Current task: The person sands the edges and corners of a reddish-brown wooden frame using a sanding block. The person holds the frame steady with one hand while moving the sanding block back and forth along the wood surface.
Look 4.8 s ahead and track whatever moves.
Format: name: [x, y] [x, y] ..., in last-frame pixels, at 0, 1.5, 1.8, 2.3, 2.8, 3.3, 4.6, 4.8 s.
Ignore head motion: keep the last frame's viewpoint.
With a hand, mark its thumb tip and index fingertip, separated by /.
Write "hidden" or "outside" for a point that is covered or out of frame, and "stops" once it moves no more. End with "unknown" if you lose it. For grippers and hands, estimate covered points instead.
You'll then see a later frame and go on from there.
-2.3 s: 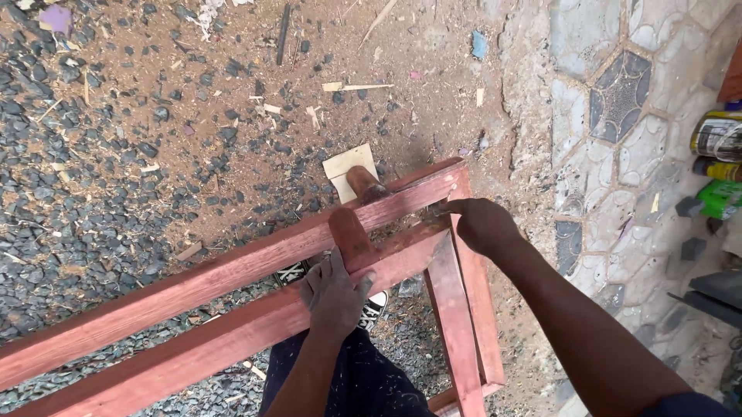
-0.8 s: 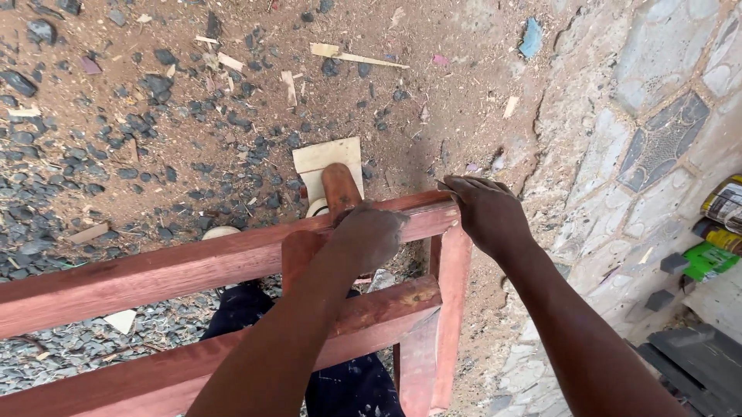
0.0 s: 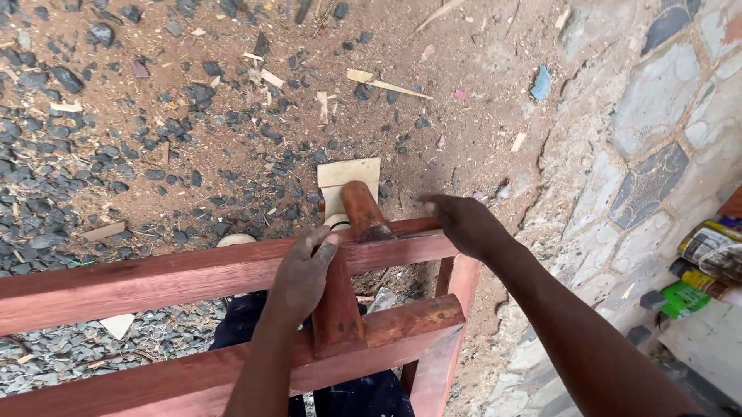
folded dark sandpaper with green backing: [427, 202] [348, 192] [349, 209] [342, 219] [352, 217] [346, 185] [352, 184] [362, 185]
left hand: [334, 233]/[331, 224] [284, 243]/[299, 232] [269, 240]/[277, 208] [308, 266]/[287, 237] [307, 263]/[292, 242] [301, 264]/[295, 235] stops
right hand: [429, 208]/[417, 202] [347, 196]/[366, 196] [343, 211]/[356, 205] [335, 226]/[346, 218] [363, 234]/[352, 208] [344, 186]/[345, 188] [356, 188]/[350, 186] [370, 187]/[367, 197]

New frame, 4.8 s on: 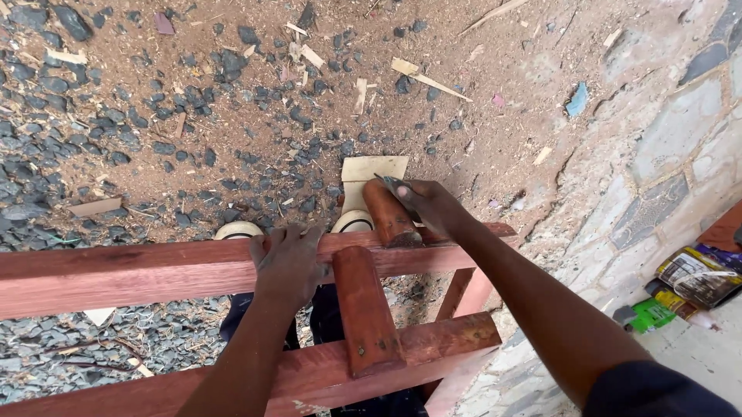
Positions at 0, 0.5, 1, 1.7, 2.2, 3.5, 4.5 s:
folded dark sandpaper with green backing: [393, 188] [388, 210] [389, 215] [357, 203] [365, 195] [388, 181] [391, 173]
left hand: [317, 265]/[318, 232] [316, 269]/[319, 233] [317, 265]/[320, 230] [326, 261]/[318, 236] [333, 258]/[317, 236] [325, 266]/[318, 241] [320, 264]/[320, 228]
right hand: [402, 191]/[396, 200] [399, 212]/[387, 216] [397, 230]/[386, 234] [348, 210]/[351, 210] [364, 205]/[370, 209] [392, 181]/[383, 180] [389, 177]/[387, 175]

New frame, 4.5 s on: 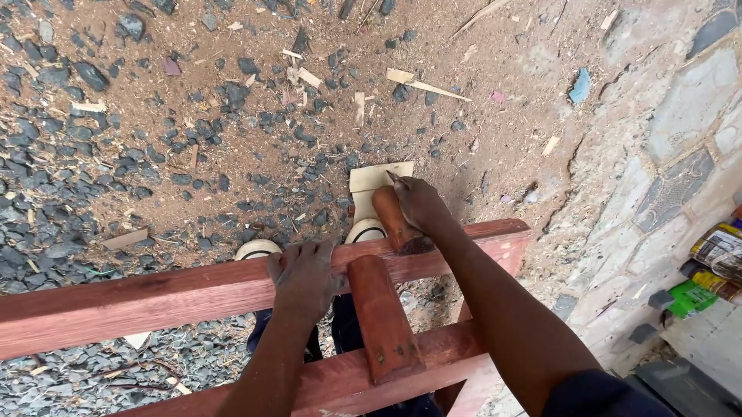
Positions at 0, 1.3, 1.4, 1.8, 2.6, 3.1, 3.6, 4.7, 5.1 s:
folded dark sandpaper with green backing: [397, 181] [403, 185] [402, 197] [401, 203] [409, 200] [424, 239] [406, 243] [400, 229] [391, 231]
left hand: [336, 276]/[333, 241] [335, 275]/[333, 241] [334, 275]/[331, 243] [338, 276]/[332, 240] [336, 282]/[334, 244] [334, 277]/[331, 244] [333, 275]/[329, 244] [349, 269]/[331, 250] [348, 265]/[334, 241]
right hand: [395, 185]/[394, 183] [403, 190]/[401, 207] [410, 204]/[407, 225] [410, 216]/[401, 223] [415, 208]/[425, 241] [445, 239]/[433, 240] [426, 256]/[412, 252] [425, 242]/[399, 238] [406, 234]/[402, 239]

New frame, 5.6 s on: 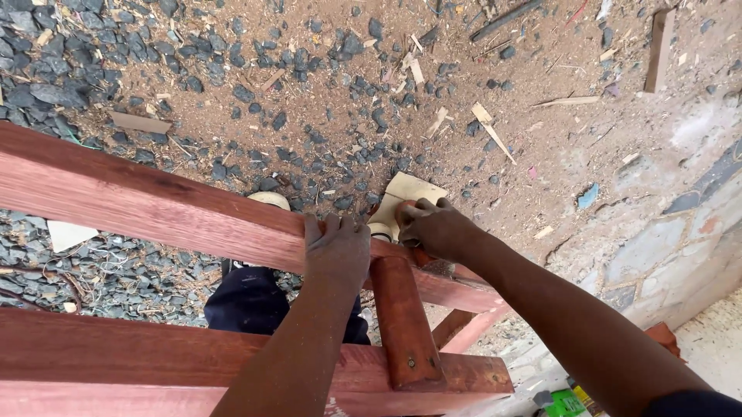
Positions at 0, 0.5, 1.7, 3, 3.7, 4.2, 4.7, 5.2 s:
folded dark sandpaper with green backing: [405, 220] [416, 238] [423, 201] [531, 245] [483, 237] [428, 225] [440, 222] [451, 230]
left hand: [358, 259]/[360, 233] [360, 267]/[359, 231] [351, 267]/[359, 240] [414, 238]/[395, 228] [444, 242]/[419, 235] [398, 233]/[368, 243] [394, 232]/[363, 233] [398, 231]/[368, 234]
right hand: [412, 244]/[411, 249] [425, 254]/[418, 250] [429, 200]/[417, 205] [548, 252]/[533, 243] [491, 248]/[474, 234] [428, 231]/[422, 242] [444, 224]/[431, 237] [453, 243]/[437, 249]

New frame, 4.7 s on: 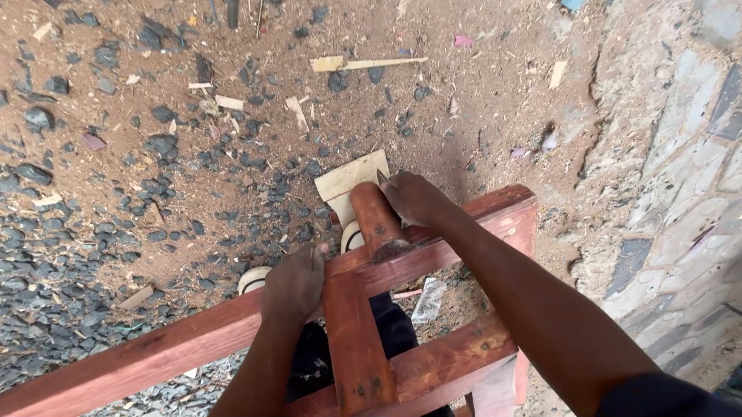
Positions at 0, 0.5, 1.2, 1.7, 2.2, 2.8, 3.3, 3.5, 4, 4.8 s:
folded dark sandpaper with green backing: [384, 185] [380, 197] [383, 220] [379, 227] [372, 230] [345, 217] [337, 207] [361, 257] [414, 190] [402, 206]
left hand: [324, 245]/[317, 254] [323, 244]/[317, 255] [322, 245]/[317, 263] [319, 246]/[316, 267] [316, 249]/[314, 264] [310, 252]/[315, 260] [312, 257]/[315, 260] [310, 259]/[313, 266] [384, 200]/[364, 198] [370, 208]/[355, 210]
right hand: [383, 189]/[392, 203] [384, 214]/[386, 222] [395, 236]/[379, 230] [386, 248]/[378, 228] [365, 239]/[359, 233] [337, 222]/[337, 216] [325, 213]/[336, 205] [363, 264]/[357, 261] [422, 200]/[420, 178] [387, 192]/[393, 207]

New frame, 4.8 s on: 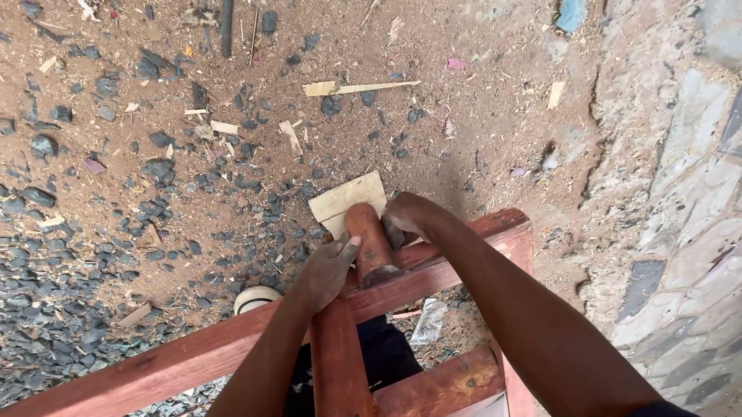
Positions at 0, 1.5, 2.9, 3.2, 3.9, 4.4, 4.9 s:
folded dark sandpaper with green backing: [395, 229] [337, 266] hidden [340, 239] [329, 259] [339, 247] [347, 236]
left hand: [359, 234]/[348, 234] [278, 314]/[278, 292] [270, 326]/[257, 310] stops
right hand: [380, 216]/[388, 230] [336, 285]/[331, 264] [336, 255]/[330, 221] [326, 250]/[346, 225] [306, 282]/[338, 234] [353, 243]/[366, 220] [342, 249]/[348, 236]

